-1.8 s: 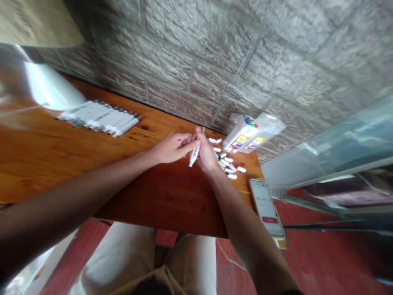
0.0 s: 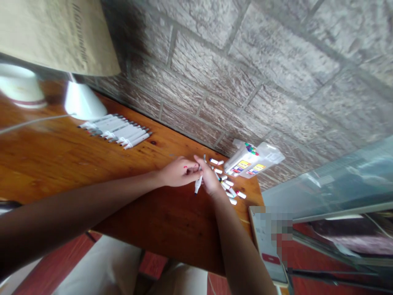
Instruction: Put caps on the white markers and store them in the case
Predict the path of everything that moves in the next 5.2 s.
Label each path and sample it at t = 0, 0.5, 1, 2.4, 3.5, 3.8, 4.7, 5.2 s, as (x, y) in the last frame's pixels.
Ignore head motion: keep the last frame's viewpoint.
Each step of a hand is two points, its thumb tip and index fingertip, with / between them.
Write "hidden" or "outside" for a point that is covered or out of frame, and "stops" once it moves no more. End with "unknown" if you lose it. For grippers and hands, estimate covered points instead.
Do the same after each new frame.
white dual-tip marker: (200, 176) (202, 178) (207, 175) (196, 151) (194, 150) (188, 143) (197, 161) (242, 175)
white cap with black end: (233, 201) (233, 201) (233, 201) (229, 200) (211, 164) (196, 171) (205, 175) (205, 175)
white cap with pink end: hidden hidden hidden (207, 170) (207, 170) (207, 170) (197, 166) (193, 163)
left hand: (202, 173)/(190, 176) (207, 170)/(195, 178) (208, 178)/(201, 181) (199, 149)/(197, 150) (198, 148)/(195, 149) (191, 141)/(191, 141) (204, 161)/(203, 163) (198, 169)/(199, 164)
right hand: (196, 153)/(194, 171) (203, 150)/(193, 173) (206, 155)/(208, 172) (231, 204)/(229, 196) (207, 164)/(213, 161) (196, 176)/(197, 171) (212, 163)/(204, 162) (242, 157)/(238, 173)

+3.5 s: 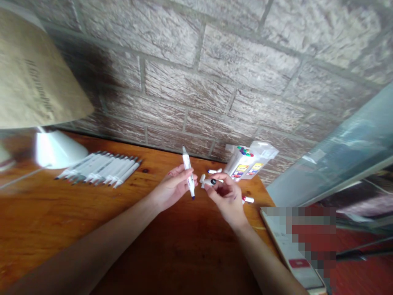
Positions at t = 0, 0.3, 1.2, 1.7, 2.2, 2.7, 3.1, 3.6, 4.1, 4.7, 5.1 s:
white dual-tip marker: (189, 173) (181, 166) (195, 183) (243, 184) (225, 177) (225, 188) (217, 188) (215, 194) (216, 193) (219, 194) (211, 195)
white cap with black end: (211, 183) (197, 192) (208, 194) stops
white cap with pink end: (208, 189) (208, 189) (197, 185) (192, 183) (188, 172) (191, 172) (193, 175) (194, 177) (190, 174) stops
left hand: (193, 171)/(190, 171) (184, 163)/(183, 163) (202, 182)/(202, 182) (198, 188)/(199, 182) (193, 166)/(192, 167) (191, 165)/(191, 168) (194, 168)/(194, 172) (196, 169)/(195, 174) (194, 166)/(192, 173) (193, 167)/(190, 173) (191, 164)/(190, 171)
right hand: (206, 184)/(211, 178) (199, 197)/(198, 191) (211, 181)/(203, 181) (239, 167)/(239, 182) (235, 169)/(221, 171) (213, 184)/(211, 180) (206, 187)/(203, 180) (204, 189)/(200, 184) (205, 190)/(201, 182) (207, 188)/(205, 187) (203, 187)/(208, 170)

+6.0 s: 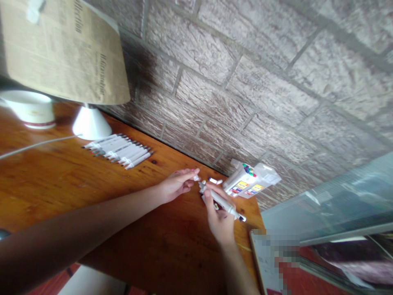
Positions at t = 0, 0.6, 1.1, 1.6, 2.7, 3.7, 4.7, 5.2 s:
white dual-tip marker: (221, 202) (219, 202) (221, 204) (221, 201) (233, 201) (236, 198) (219, 198) (219, 197)
white cap with pink end: (196, 178) (199, 183) (196, 179) (197, 176) (199, 177) (202, 181) (194, 195) hidden
left hand: (201, 170)/(197, 177) (202, 176)/(199, 181) (201, 172)/(198, 178) (200, 170)/(196, 176) (202, 175)/(201, 175) (204, 178)/(209, 179) (199, 199)/(198, 199) (200, 200)/(200, 198)
right hand: (207, 193)/(206, 186) (206, 193)/(204, 189) (206, 194)/(205, 188) (209, 192)/(208, 190) (218, 189)/(214, 189) (221, 187)/(215, 188) (212, 192)/(209, 207) (210, 194)/(203, 204)

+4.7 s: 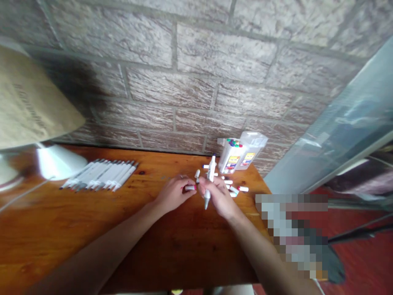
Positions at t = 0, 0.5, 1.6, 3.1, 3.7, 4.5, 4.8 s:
white dual-tip marker: (209, 182) (208, 181) (207, 186) (179, 178) (190, 189) stops
white cap with dark blue end: (206, 166) (206, 166) (206, 166) (206, 165) (224, 160) (212, 160) (212, 161)
left hand: (196, 190)/(196, 190) (197, 190)/(198, 188) (182, 170)/(187, 176) (181, 162)/(186, 166) (193, 175)/(198, 177) (193, 175)/(199, 176) (195, 178)/(200, 180)
right hand: (200, 179)/(204, 194) (197, 182)/(195, 194) (194, 183)/(197, 200) (204, 166)/(206, 165) (224, 159)/(222, 154) (214, 161)/(214, 156) (212, 163)/(212, 157)

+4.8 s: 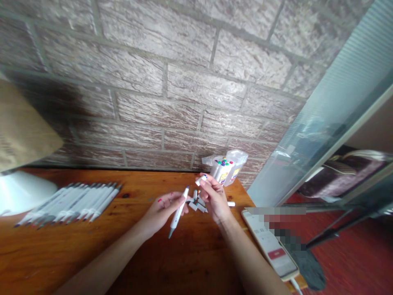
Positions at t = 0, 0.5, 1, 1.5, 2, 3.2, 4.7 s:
white dual-tip marker: (179, 211) (177, 214) (178, 211) (179, 208) (178, 210) (178, 201) (184, 217)
white cap with dark blue end: (201, 180) (195, 183) (194, 182) (196, 182) (187, 189) (181, 190) (191, 202)
left hand: (185, 199)/(190, 200) (189, 201)/(188, 210) (187, 202)/(187, 209) (188, 203)/(187, 203) (187, 205)/(187, 203) (185, 204)/(185, 199) (188, 208)/(189, 207)
right hand: (201, 183)/(201, 176) (195, 188)/(193, 180) (196, 185)/(195, 172) (197, 186)/(197, 175) (187, 194)/(187, 184) (196, 184)/(183, 191) (196, 186)/(172, 198)

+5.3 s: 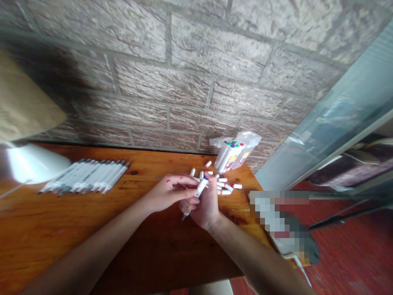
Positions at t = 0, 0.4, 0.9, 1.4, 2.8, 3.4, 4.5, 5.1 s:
white dual-tip marker: (195, 199) (183, 186) (177, 185) (216, 156) (229, 150) hidden hidden hidden
white cap with dark blue end: (204, 182) (188, 164) (189, 166) (229, 147) (235, 143) hidden hidden hidden
left hand: (198, 194)/(201, 187) (186, 174)/(188, 170) (185, 172)/(186, 164) (178, 164)/(184, 163) (165, 157)/(170, 160) stops
right hand: (205, 172)/(187, 188) (194, 169)/(178, 177) (185, 190)/(179, 172) (216, 158)/(215, 158) (229, 159)/(242, 146) (215, 161)/(218, 151) (203, 167)/(207, 162) (214, 173)/(212, 173)

